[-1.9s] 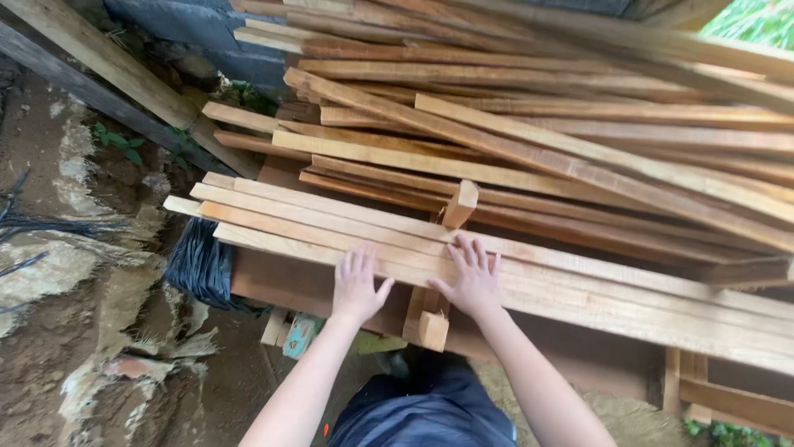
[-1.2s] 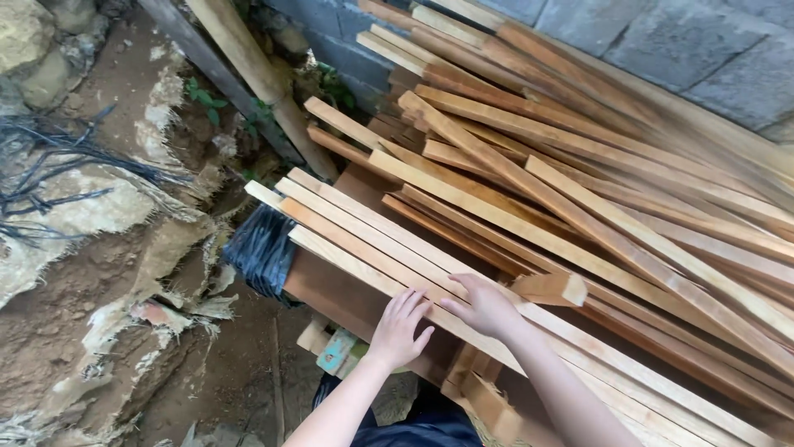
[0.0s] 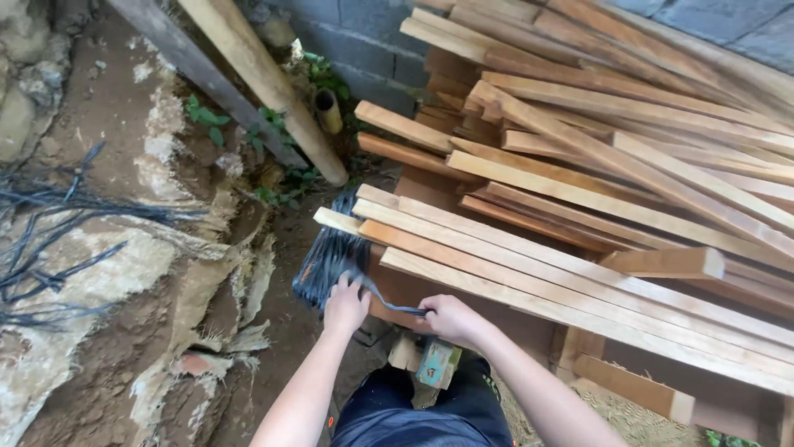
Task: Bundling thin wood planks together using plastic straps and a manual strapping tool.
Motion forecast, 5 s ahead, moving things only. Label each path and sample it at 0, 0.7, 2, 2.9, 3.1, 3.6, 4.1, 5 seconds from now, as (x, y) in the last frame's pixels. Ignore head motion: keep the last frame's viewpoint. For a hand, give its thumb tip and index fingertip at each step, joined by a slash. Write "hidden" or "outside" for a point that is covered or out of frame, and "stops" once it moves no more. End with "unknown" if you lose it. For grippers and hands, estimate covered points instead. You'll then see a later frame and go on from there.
black plastic strap: (390, 305) (597, 309) (552, 303) (545, 305) (533, 301) (583, 310) (591, 258) (587, 289)
bundle of pale wood planks: (558, 292) (558, 292) (560, 304) (641, 318) stops
left hand: (369, 294)/(361, 284) (463, 299)/(471, 297) (477, 301)/(486, 290) (542, 339)/(533, 330) (542, 341)/(534, 337) (576, 364)/(569, 347) (599, 332)/(571, 309) (596, 247)/(593, 246)
right hand: (428, 313)/(421, 320) (578, 245)/(564, 243) (549, 234)/(546, 250) (572, 272)/(569, 270) (564, 264)/(564, 259) (585, 259)/(582, 272) (594, 277)/(593, 261) (586, 271)/(585, 274)

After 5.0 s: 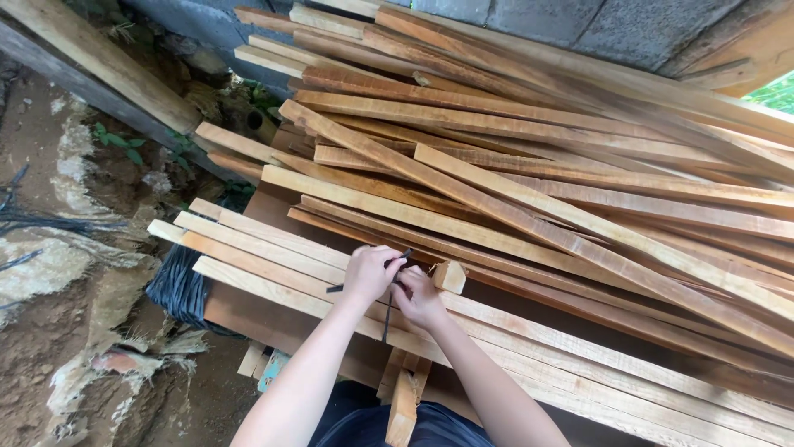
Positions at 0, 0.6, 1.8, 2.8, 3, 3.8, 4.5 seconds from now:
bundle of pale wood planks: (459, 330) (459, 330) (459, 330) (459, 330) (459, 330) (459, 330) (461, 351)
left hand: (401, 262)/(401, 260) (393, 292)/(393, 294) (397, 289)/(398, 293) (394, 306)/(393, 324) stops
right hand: (393, 286)/(394, 290) (400, 272)/(398, 279) (404, 288)/(398, 285) (404, 267)/(408, 275) (406, 268)/(410, 276) (404, 272)/(410, 275) (399, 271)/(403, 281)

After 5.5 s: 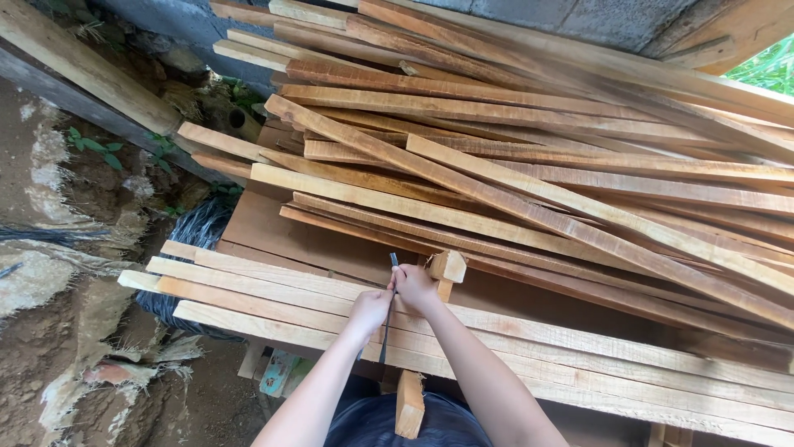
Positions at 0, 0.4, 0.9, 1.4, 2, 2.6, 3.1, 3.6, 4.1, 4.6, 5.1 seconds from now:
black plastic strap: (390, 310) (396, 298) (396, 305) (397, 309) (397, 311) (402, 305) (401, 303) (395, 303) (396, 299) (392, 289) (392, 291)
left hand: (389, 292)/(394, 305) (394, 306)/(392, 326) (398, 315)/(399, 323) (401, 314)/(398, 327) (398, 320)/(392, 341) (401, 317)/(397, 337) (401, 316)/(397, 336) (400, 316)/(394, 334) (390, 306)/(390, 333) (392, 296)/(391, 317) (389, 302)/(388, 322)
right hand: (393, 270)/(391, 287) (398, 267)/(396, 281) (400, 266)/(401, 280) (400, 263)/(404, 276) (397, 266)/(401, 280) (394, 266)/(393, 283) (393, 262)/(393, 279) (393, 263)/(393, 277) (399, 264)/(394, 277) (394, 284)/(391, 293) (393, 275)/(394, 287)

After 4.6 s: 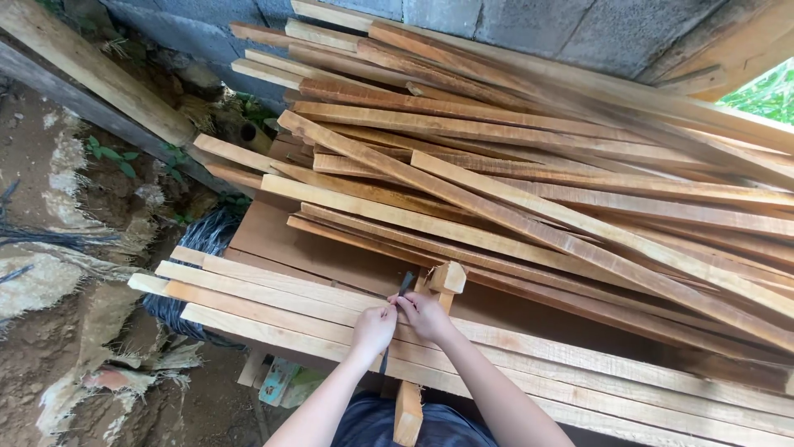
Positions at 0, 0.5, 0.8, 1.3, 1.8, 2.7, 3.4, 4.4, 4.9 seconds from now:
black plastic strap: (396, 303) (395, 306) (398, 306) (398, 309) (397, 315) (392, 315) (398, 326) (398, 313) (397, 316)
left hand: (395, 310)/(394, 332) (392, 316)/(391, 337) (396, 318)/(394, 338) (396, 324)/(393, 341) (395, 325)/(396, 345) (387, 326)/(391, 342) (394, 324)/(385, 333) (407, 322)/(398, 327) (408, 319)/(400, 320)
right hand: (398, 299)/(394, 307) (396, 289)/(397, 302) (404, 286)/(400, 296) (408, 285)/(401, 292) (400, 279)/(392, 291) (405, 273)/(394, 285) (408, 277)/(402, 288) (401, 283)/(398, 299) (400, 284)/(402, 288)

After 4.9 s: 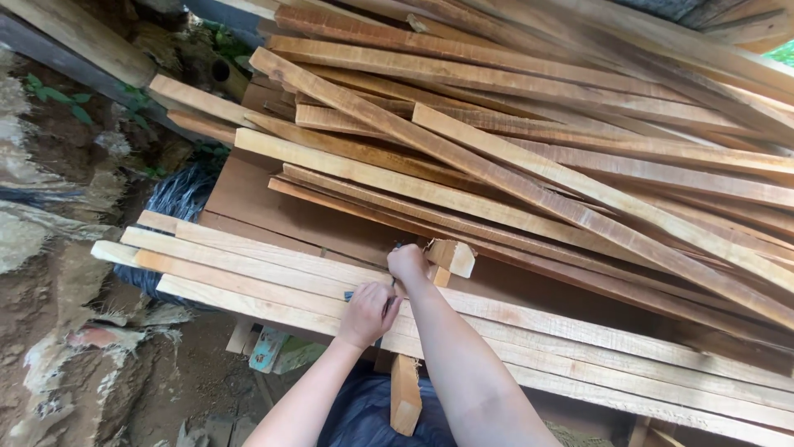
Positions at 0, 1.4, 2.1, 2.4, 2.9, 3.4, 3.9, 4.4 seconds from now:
left hand: (401, 297)/(393, 297) (385, 314)/(381, 336) (383, 318)/(381, 335) (388, 321)/(379, 340) (380, 332)/(376, 344) (389, 241)/(387, 243) (381, 275)/(385, 272) (386, 276)/(384, 275)
right hand: (394, 251)/(397, 255) (399, 245)/(399, 248) (395, 271)/(398, 285) (392, 267)/(396, 273) (394, 260)/(386, 258) (385, 273)/(387, 282) (390, 265)/(388, 277) (391, 269)/(393, 263)

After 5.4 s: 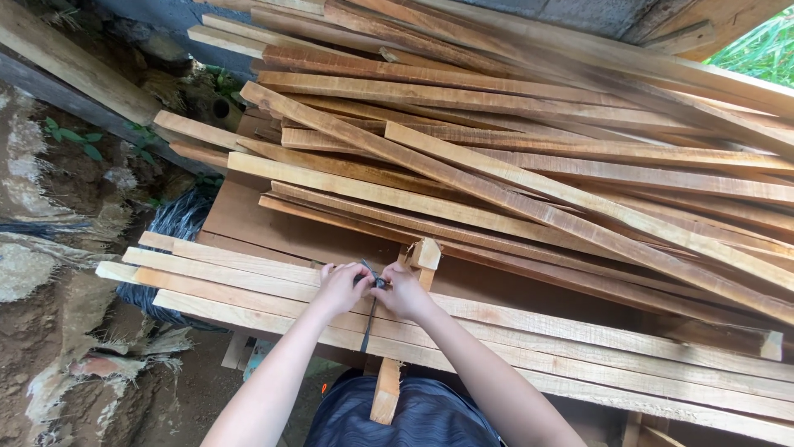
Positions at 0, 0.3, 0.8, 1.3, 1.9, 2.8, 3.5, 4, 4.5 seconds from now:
black plastic strap: (373, 302) (374, 301) (377, 300) (373, 294) (368, 297) (377, 291) (374, 293) (382, 296) (373, 270)
left hand: (370, 279)/(369, 281) (366, 279)/(364, 281) (357, 270)/(355, 271) (355, 270)/(356, 270) (369, 267)/(366, 268) (379, 276)/(376, 280) (375, 281)/(376, 282) (375, 284)/(375, 279) (374, 304)/(366, 279)
right hand: (375, 292)/(383, 287) (382, 282)/(389, 284) (385, 299)/(396, 304) (374, 276)/(373, 277) (369, 281)/(368, 274) (378, 250)/(372, 263) (381, 242)/(374, 252) (377, 244)/(371, 252) (359, 265)/(369, 283)

